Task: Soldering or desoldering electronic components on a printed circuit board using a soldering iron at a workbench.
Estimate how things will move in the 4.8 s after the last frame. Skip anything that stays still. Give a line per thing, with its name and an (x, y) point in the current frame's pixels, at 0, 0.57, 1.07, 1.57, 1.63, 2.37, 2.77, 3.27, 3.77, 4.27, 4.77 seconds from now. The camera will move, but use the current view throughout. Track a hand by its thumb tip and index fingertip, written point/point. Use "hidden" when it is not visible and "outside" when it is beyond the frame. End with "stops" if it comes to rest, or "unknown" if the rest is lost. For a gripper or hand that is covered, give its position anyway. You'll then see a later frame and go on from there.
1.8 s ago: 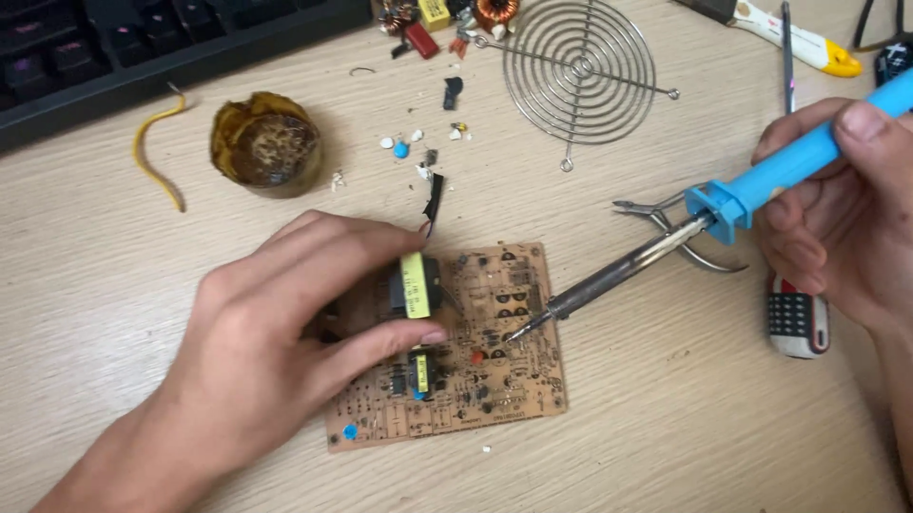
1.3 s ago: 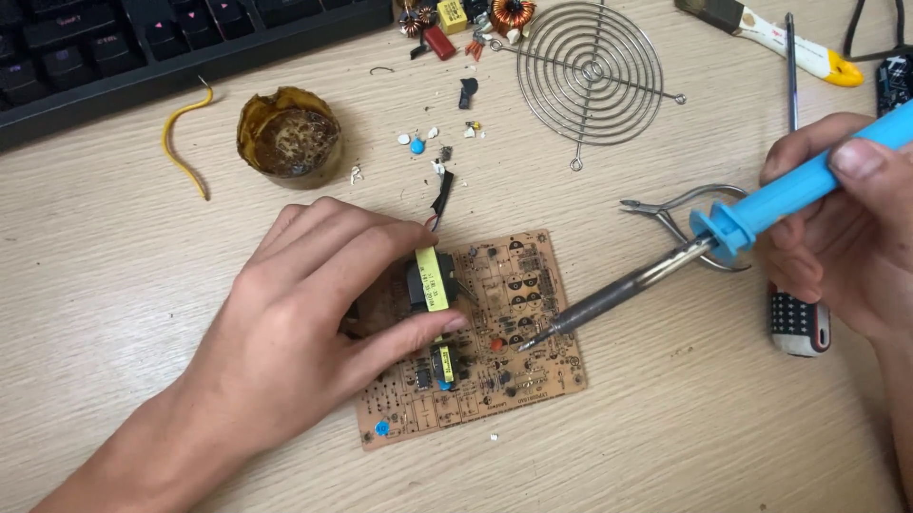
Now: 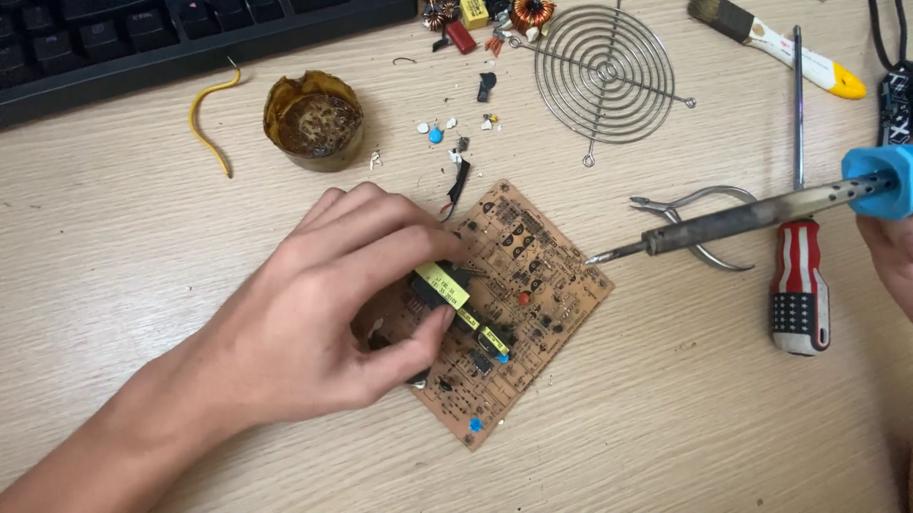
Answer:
green and brown circuit board: (482, 313) (485, 252) (500, 304) (499, 339) (505, 340) (501, 351) (501, 351) (499, 356) (499, 355) (502, 353) (506, 351)
blue-handled soldering iron: (813, 200) (797, 211) (828, 170) (777, 191) (774, 192) (741, 205) (731, 206) (730, 206) (730, 205) (725, 200) (713, 188)
wire scrap with black tape: (458, 182) (370, 167) (367, 175) stops
left hand: (456, 313)/(462, 254) (481, 303)/(442, 256) (440, 259)/(398, 353) (386, 214)/(395, 289) (406, 228)/(397, 305) (406, 283)/(385, 321) (406, 286)/(393, 322) (404, 290)/(393, 321) (403, 289)/(396, 319) (404, 282)/(396, 308) (408, 278)/(400, 304)
right hand: (877, 197)/(879, 167) (871, 193)/(873, 171) (912, 164)/outside outside/(843, 143) (908, 127)/(842, 146) (867, 138)/(808, 163) (841, 149)/(779, 164) (834, 148)/(772, 166) (836, 155)/(774, 163) (789, 168)/(778, 187) (773, 184)/(752, 162)

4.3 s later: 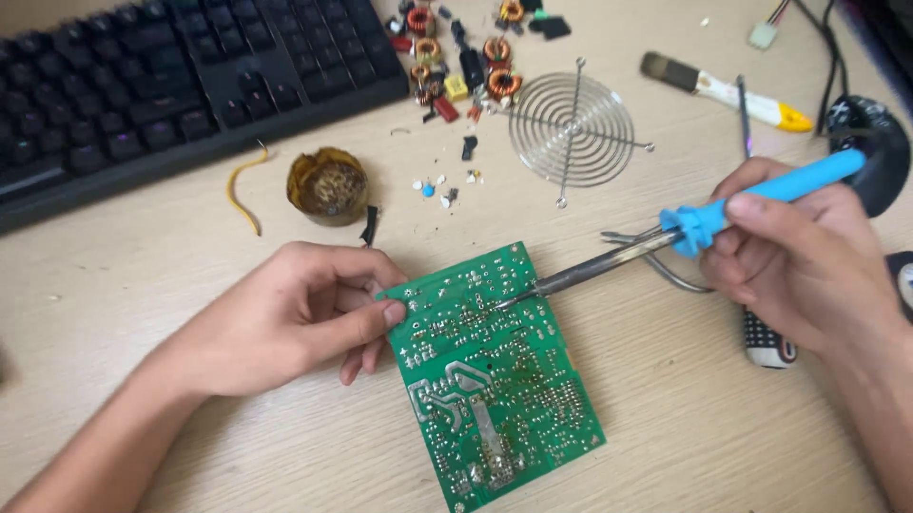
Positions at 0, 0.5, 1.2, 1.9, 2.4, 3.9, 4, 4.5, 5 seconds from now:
blue-handled soldering iron: (682, 232) (668, 223) (665, 225) (662, 232) (661, 231) (667, 232) stops
right hand: (729, 203)/(724, 219) (715, 217)/(698, 199) (714, 212)/(702, 206) (712, 215)/(696, 211) (711, 216)/(699, 209) (715, 214)/(703, 217) stops

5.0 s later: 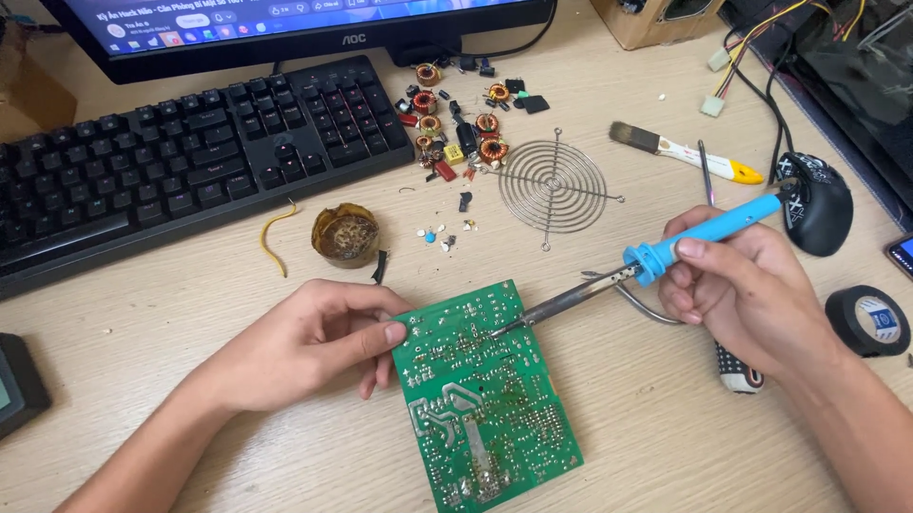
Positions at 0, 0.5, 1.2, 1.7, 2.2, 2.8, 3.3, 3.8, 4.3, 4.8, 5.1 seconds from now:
left hand: (406, 334)/(414, 360) (406, 334)/(417, 361) (408, 335)/(416, 361) (407, 338)/(420, 357) (406, 339)/(421, 354) (401, 347)/(423, 350) (398, 350)/(433, 338) stops
right hand: (677, 246)/(670, 254) (678, 244)/(670, 250) (674, 250)/(668, 253) (677, 249)/(670, 253) (675, 249)/(670, 254) (675, 249)/(659, 251) (673, 258)/(664, 233) (665, 276)/(667, 242) (659, 286)/(666, 225) (657, 288)/(639, 242) (660, 283)/(636, 249)

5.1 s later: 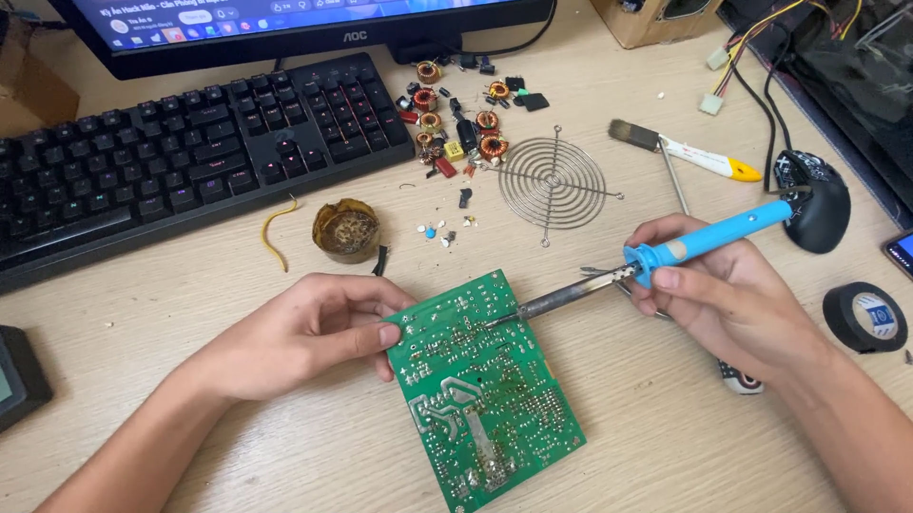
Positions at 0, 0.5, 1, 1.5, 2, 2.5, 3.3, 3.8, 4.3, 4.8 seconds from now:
right hand: (658, 279)/(635, 245) (659, 272)/(640, 243) (660, 270)/(629, 257) (655, 270)/(629, 253) (667, 249)/(626, 252) (665, 249)/(627, 252) (668, 244)/(635, 251) stops

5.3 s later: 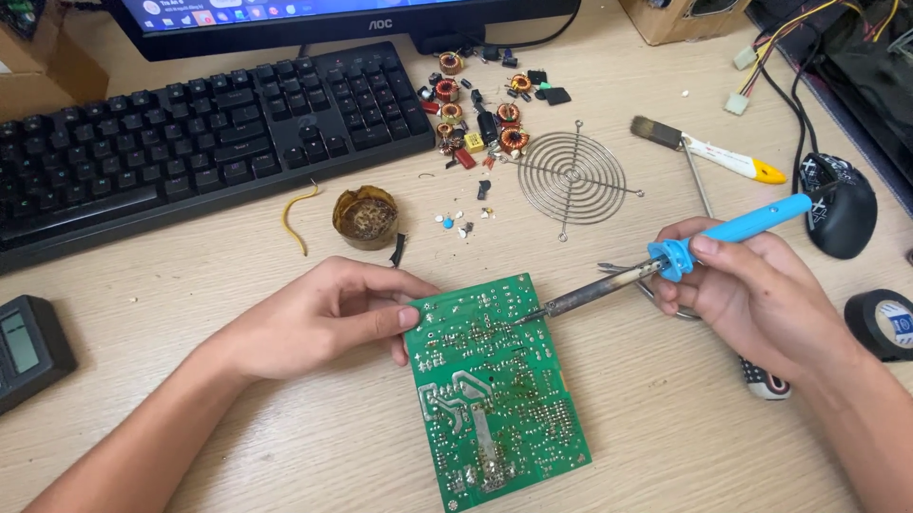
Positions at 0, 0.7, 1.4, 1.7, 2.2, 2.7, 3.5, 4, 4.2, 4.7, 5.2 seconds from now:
right hand: (695, 242)/(657, 246) (697, 244)/(659, 247) (695, 244)/(658, 247) (697, 243)/(658, 245) (697, 243)/(660, 244) (701, 241)/(667, 242) (697, 243)/(663, 241) (698, 243)/(664, 243) (698, 242)/(664, 241) (691, 270)/(663, 240) (708, 231)/(666, 243)

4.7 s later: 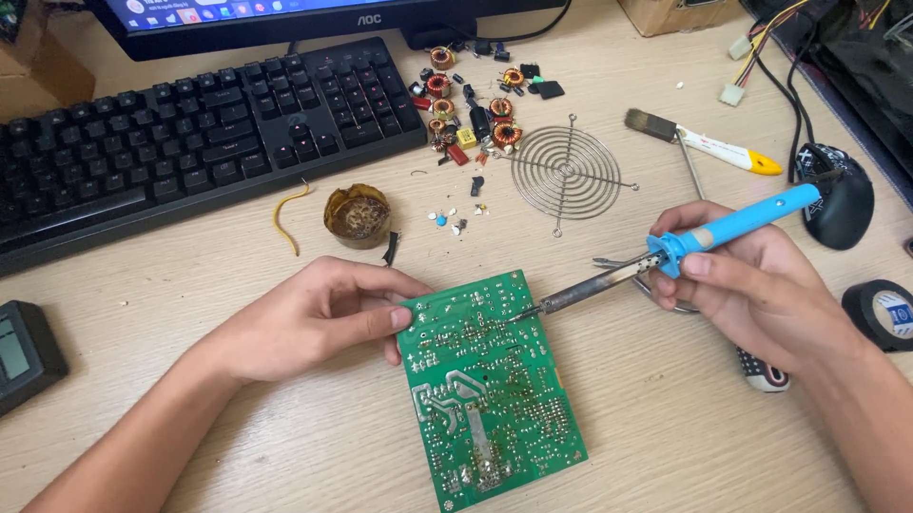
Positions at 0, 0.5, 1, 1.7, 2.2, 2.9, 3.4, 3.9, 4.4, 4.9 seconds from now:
green and brown circuit board: (491, 386) (490, 386) (490, 387) (490, 388) (489, 388) (488, 384) (491, 373) (486, 359) (436, 288) (426, 300)
blue-handled soldering iron: (660, 256) (662, 257) (681, 256) (684, 260) (685, 260) (670, 259) (675, 249) (665, 242) (679, 220) (683, 222)
left hand: (410, 321)/(449, 313) (410, 320)/(449, 313) (409, 322)/(450, 311) (409, 322)/(450, 311) (407, 324)/(448, 311) (405, 324)/(441, 316) (406, 320)/(437, 316) (400, 320)/(427, 315) (389, 386)/(403, 376) (415, 425)/(322, 274)
right hand: (686, 263)/(658, 234) (703, 224)/(661, 236) (728, 241)/(676, 234) (735, 265)/(698, 237) (730, 217)/(686, 235) (702, 212)/(678, 227) (729, 206)/(694, 223) (724, 206)/(684, 221) (745, 189)/(702, 210) (745, 191)/(710, 204)

